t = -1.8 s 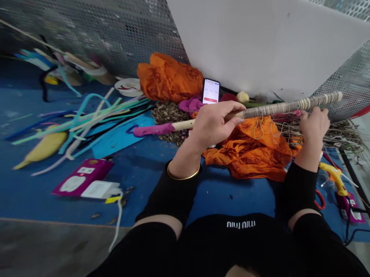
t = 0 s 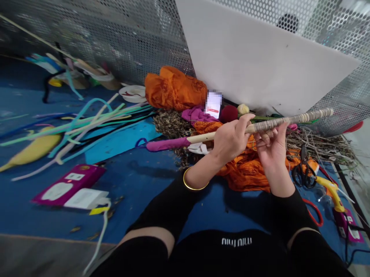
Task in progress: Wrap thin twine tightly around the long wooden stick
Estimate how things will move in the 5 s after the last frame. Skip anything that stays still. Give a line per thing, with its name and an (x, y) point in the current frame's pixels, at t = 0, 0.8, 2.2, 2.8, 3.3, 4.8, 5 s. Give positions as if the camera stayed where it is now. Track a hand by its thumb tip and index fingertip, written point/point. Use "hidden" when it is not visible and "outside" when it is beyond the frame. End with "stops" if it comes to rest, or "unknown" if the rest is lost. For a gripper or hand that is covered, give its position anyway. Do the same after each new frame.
long wooden stick with a magenta-wrapped end: (243, 130) (253, 134) (243, 135) (241, 138) (238, 133) (241, 128) (238, 126)
bundle of thin twine: (266, 135) (271, 138) (279, 125) (278, 123) (299, 124) (263, 130) (271, 124)
left hand: (246, 132)/(253, 117) (253, 136)/(257, 129) (251, 136)/(252, 130) (253, 139)/(256, 133) (250, 134)/(255, 128) (249, 125)/(254, 117) (248, 124)/(253, 115)
right hand: (287, 116)/(275, 135) (284, 116)/(277, 133) (270, 135)/(271, 146) (268, 126)/(270, 138) (291, 124)/(292, 135) (253, 131)/(257, 140) (260, 134)/(258, 142)

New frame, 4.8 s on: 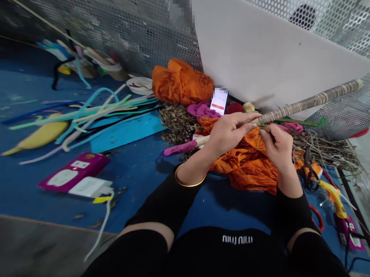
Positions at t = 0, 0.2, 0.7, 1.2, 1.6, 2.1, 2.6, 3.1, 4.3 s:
long wooden stick with a magenta-wrapped end: (247, 126) (245, 124) (249, 126) (245, 130) (246, 133) (244, 135) (242, 135) (236, 128) (241, 119)
bundle of thin twine: (271, 130) (280, 124) (272, 137) (280, 131) (289, 124) (283, 120) (285, 123) (315, 129) (265, 131)
left hand: (256, 124)/(261, 116) (255, 123)/(260, 114) (259, 127)/(259, 121) (259, 126)/(257, 128) (259, 132)/(258, 131) (254, 137)/(258, 133) (260, 138)/(265, 135) (253, 130)/(259, 124) (251, 120)/(254, 111)
right hand: (260, 130)/(263, 140) (268, 134)/(265, 142) (281, 133)/(274, 147) (277, 138)/(270, 148) (280, 133)/(275, 142) (274, 127)/(272, 136) (275, 125)/(273, 136) (310, 126)/(310, 135) (260, 130)/(259, 138)

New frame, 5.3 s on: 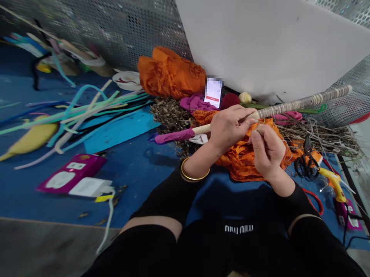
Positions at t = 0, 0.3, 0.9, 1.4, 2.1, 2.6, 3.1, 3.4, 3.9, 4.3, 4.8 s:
long wooden stick with a magenta-wrapped end: (246, 118) (238, 118) (240, 125) (236, 126) (219, 115) (240, 117) (243, 113) (245, 116) (244, 118) (239, 117) (241, 124)
bundle of thin twine: (261, 129) (282, 116) (288, 108) (281, 108) (339, 119) (295, 115) (274, 110) (264, 123) (263, 125) (271, 115) (286, 109)
left hand: (254, 119)/(256, 112) (250, 116)/(252, 112) (255, 126)/(257, 123) (257, 127)/(260, 122) (240, 119)/(245, 114) (249, 119)/(253, 110) (251, 113)/(252, 106) (254, 118)/(256, 111) (251, 117)/(254, 114) (249, 116)/(251, 114) (253, 124)/(252, 121)
right hand: (254, 134)/(252, 147) (270, 128)/(263, 138) (276, 118)/(267, 127) (269, 113)/(267, 124) (343, 103)/(338, 113) (281, 109)/(281, 112) (265, 124)/(257, 131) (271, 118)/(263, 131) (257, 127)/(252, 138) (268, 123)/(259, 133) (278, 121)/(267, 129)

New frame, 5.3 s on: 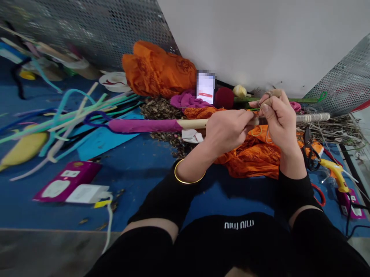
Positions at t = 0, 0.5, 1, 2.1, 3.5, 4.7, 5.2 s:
long wooden stick with a magenta-wrapped end: (232, 122) (229, 118) (228, 117) (238, 109) (237, 118) (238, 120) (235, 121)
bundle of thin twine: (274, 95) (285, 95) (325, 101) (259, 110) (272, 100) (278, 98) (275, 97)
left hand: (246, 124)/(249, 121) (249, 120)/(252, 116) (243, 119)/(250, 111) (245, 109)/(250, 101) (248, 117)/(248, 118) (246, 123)/(250, 118) (250, 122)/(254, 115)
right hand: (260, 103)/(260, 116) (277, 99)/(273, 112) (316, 98)/(317, 103) (263, 117)/(255, 128) (266, 112)/(258, 121) (268, 102)/(262, 113) (264, 102)/(261, 115)

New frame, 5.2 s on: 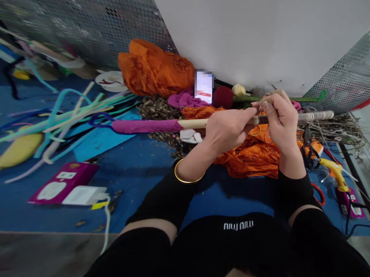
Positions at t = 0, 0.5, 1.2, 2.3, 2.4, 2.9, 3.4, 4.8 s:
long wooden stick with a magenta-wrapped end: (234, 121) (230, 119) (219, 112) (237, 109) (239, 110) (237, 110) (234, 110) (233, 120)
bundle of thin twine: (274, 96) (291, 97) (316, 104) (251, 114) (254, 117) (250, 119) (267, 103) (271, 96)
left hand: (249, 122)/(253, 114) (246, 118)/(252, 114) (233, 115)/(239, 109) (247, 109)/(249, 104) (247, 110)/(250, 106) (241, 112)/(249, 105) (241, 111)/(247, 110) (248, 120)/(254, 115)
right hand: (263, 101)/(260, 114) (284, 98)/(279, 109) (307, 101)/(308, 106) (260, 115)/(254, 129) (263, 103)/(260, 123) (254, 119)/(249, 131) (257, 119)/(251, 128) (261, 104)/(258, 115)

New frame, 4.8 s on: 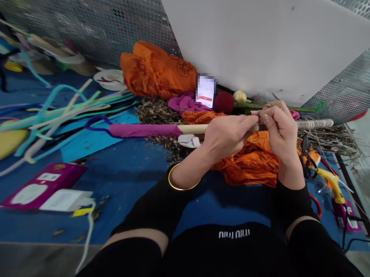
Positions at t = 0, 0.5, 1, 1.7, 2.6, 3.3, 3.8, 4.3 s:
long wooden stick with a magenta-wrapped end: (234, 127) (232, 125) (221, 120) (210, 110) (210, 112) (234, 114) (236, 114) (240, 120)
bundle of thin twine: (274, 107) (275, 106) (331, 117) (326, 113) (352, 114) (255, 123) (254, 125) (255, 134)
left hand: (249, 128)/(255, 123) (249, 127)/(252, 124) (236, 124)/(244, 119) (224, 111)/(232, 106) (224, 113)/(231, 108) (237, 115)/(243, 105) (242, 117)/(247, 109) (246, 123)/(249, 119)
right hand: (263, 114)/(260, 125) (267, 114)/(263, 125) (322, 118)/(324, 123) (333, 110)/(322, 119) outside/(354, 116) (242, 120)/(244, 122) (266, 115)/(261, 136) (269, 121)/(262, 144)

